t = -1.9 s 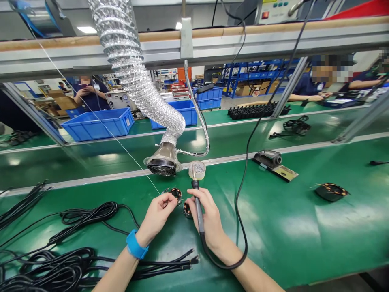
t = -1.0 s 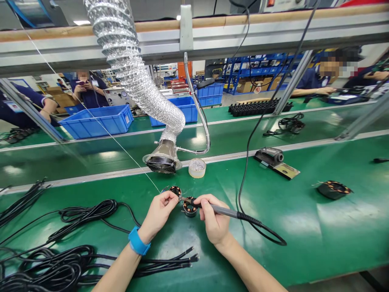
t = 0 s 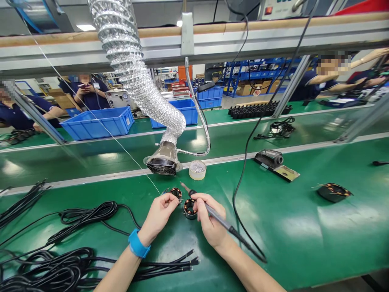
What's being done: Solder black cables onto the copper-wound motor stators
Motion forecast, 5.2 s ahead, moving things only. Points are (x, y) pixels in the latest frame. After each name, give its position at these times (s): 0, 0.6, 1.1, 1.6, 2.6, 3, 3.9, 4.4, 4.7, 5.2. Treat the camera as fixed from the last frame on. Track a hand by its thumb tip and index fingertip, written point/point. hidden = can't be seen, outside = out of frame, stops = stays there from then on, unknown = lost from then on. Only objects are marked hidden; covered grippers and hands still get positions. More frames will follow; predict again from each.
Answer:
soldering iron: (210, 211) (192, 205) (195, 205) (226, 223) (226, 220) (204, 218) (194, 219) (196, 217) (198, 213) (220, 227)
left hand: (181, 198)/(178, 205) (182, 204)/(182, 209) (181, 203)/(178, 212) (182, 205)/(180, 213) (182, 204)/(179, 213) (183, 204)/(181, 212) (186, 214)/(184, 217) (185, 208)/(179, 215) (184, 208)/(178, 215) (183, 212)/(178, 219)
right hand: (199, 201)/(191, 198) (188, 206)/(180, 196) (190, 205)/(183, 194) (210, 213)/(203, 215) (210, 211)/(203, 211) (196, 210)/(190, 201) (191, 220)/(181, 206) (190, 221)/(183, 204) (192, 211)/(186, 200) (206, 212)/(200, 213)

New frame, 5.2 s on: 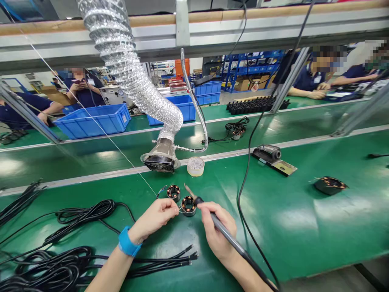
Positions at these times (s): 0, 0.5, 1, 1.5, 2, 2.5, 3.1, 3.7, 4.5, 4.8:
soldering iron: (218, 223) (221, 237) (227, 232) (223, 227) (219, 225) (218, 224) (201, 214) (195, 213) (198, 210) (213, 204)
thin solder wire: (122, 152) (123, 155) (122, 155) (122, 155) (111, 158) (114, 158) (112, 160) (112, 160) (110, 156) (116, 148)
left hand: (181, 209)/(177, 216) (183, 209)/(177, 216) (180, 210)/(177, 216) (181, 209)/(177, 215) (180, 208)/(174, 213) (182, 202)/(177, 210) (181, 199)/(176, 210) (182, 202)/(181, 210) (183, 206)/(178, 210) (181, 211)/(176, 215)
right hand: (204, 208)/(198, 209) (211, 220)/(199, 230) (215, 214)/(204, 223) (212, 209)/(201, 213) (208, 207)/(199, 209) (207, 208)/(198, 210) (191, 210)/(189, 197) (189, 209)/(184, 196) (190, 206)/(190, 194) (206, 201)/(206, 191)

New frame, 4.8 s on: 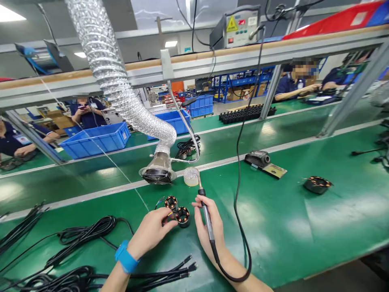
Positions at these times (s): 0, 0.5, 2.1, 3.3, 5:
soldering iron: (205, 211) (209, 215) (202, 209) (266, 226) (311, 190)
copper-wound motor stator: (182, 217) (182, 215) (83, 184) stops
copper-wound motor stator: (171, 204) (171, 203) (33, 195) stops
copper-wound motor stator: (317, 184) (317, 184) (317, 184) (317, 184) (300, 192)
coiled black cable: (85, 233) (85, 233) (91, 227) hidden hidden
coiled black cable: (64, 280) (64, 280) (64, 280) hidden (78, 279)
bundle of black cables: outside outside outside hidden (61, 279)
thin solder wire: (115, 165) (115, 169) (60, 179) hidden (109, 191)
left hand: (177, 221)/(173, 225) (190, 223)/(184, 206) (83, 236)/(95, 220) unknown
right hand: (199, 209)/(198, 199) (202, 210)/(201, 200) (193, 209)/(195, 200) (251, 214)/(247, 197) (297, 193)/(300, 181)

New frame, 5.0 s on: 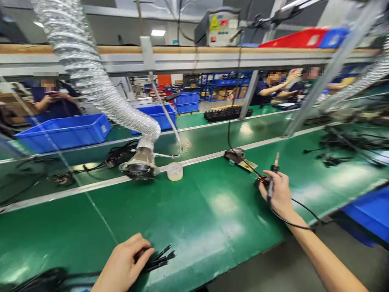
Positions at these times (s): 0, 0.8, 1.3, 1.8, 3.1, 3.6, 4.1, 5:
soldering iron: (272, 180) hidden hidden (204, 203) (203, 208) (186, 209) (182, 210) (182, 207)
copper-wound motor stator: (265, 182) (198, 205) (196, 205) (194, 205) (192, 207) (178, 209) (174, 208) (173, 208)
coiled black cable: (43, 281) outside outside outside (37, 244) (37, 244) (44, 241) (46, 239)
bundle of black cables: (21, 284) outside outside outside outside (30, 288) stops
thin solder wire: (82, 187) outside outside (4, 220) outside (93, 167) (99, 156) (93, 162)
left hand: (153, 250)/(152, 258) outside outside/(12, 271) outside outside/(22, 264) (163, 202)/(164, 207) (168, 202)/(167, 212) (162, 203)/(163, 212)

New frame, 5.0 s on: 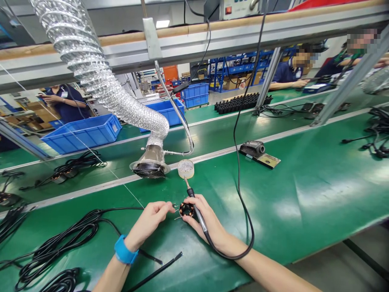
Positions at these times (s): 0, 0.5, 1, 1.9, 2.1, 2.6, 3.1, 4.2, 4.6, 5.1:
soldering iron: (197, 209) (196, 210) (196, 208) (179, 203) (180, 205) (178, 204) (178, 206) (200, 212) (198, 209) (202, 208)
copper-wound motor stator: (187, 210) (186, 210) (184, 209) (175, 207) (175, 208) (173, 206) hidden (173, 209) stops
coiled black cable: (66, 239) (64, 240) (62, 242) (68, 236) (72, 234) (58, 244) stops
thin solder wire: (103, 164) (103, 165) (116, 158) (98, 164) (99, 167) (96, 162) (108, 160) (94, 164) stops
left hand: (175, 205)/(177, 214) (167, 199)/(167, 214) (166, 205)/(166, 208) (163, 201)/(164, 206) (165, 203)/(166, 208) (168, 209)/(166, 216) (166, 210)/(165, 217) (163, 204)/(162, 209) stops
right hand: (187, 217)/(185, 203) (187, 216)/(184, 204) (185, 215)/(184, 201) (167, 205)/(169, 196) (166, 209)/(168, 194) (169, 207)/(165, 197) (171, 207)/(164, 201) (186, 201)/(177, 209) (185, 199)/(177, 207) (189, 197)/(180, 204)

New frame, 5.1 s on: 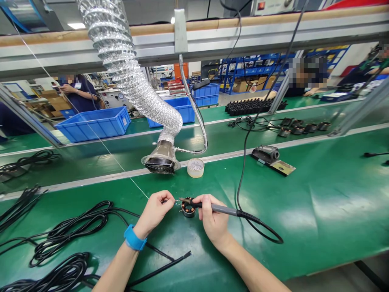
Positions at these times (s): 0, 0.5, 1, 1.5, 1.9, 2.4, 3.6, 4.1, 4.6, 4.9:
soldering iron: (218, 208) (206, 210) (188, 207) (190, 208) (195, 204) (205, 206) (220, 213) (193, 208) (189, 212) (189, 215)
coiled black cable: (74, 228) (73, 227) (73, 228) (74, 229) (74, 228) (74, 227) (75, 227) (74, 228) (88, 221) (96, 218)
thin solder wire: (111, 154) (112, 155) (111, 158) (112, 159) (111, 160) (113, 159) (113, 160) (113, 160) (118, 163) (120, 165)
right hand: (204, 196)/(193, 202) (191, 199)/(185, 197) (184, 205)/(176, 194) (185, 207)/(177, 196) (187, 204)/(183, 192) (195, 196)/(192, 188) (204, 204)/(195, 206) (186, 204)/(179, 194) (185, 210)/(175, 199) (185, 213)/(174, 203)

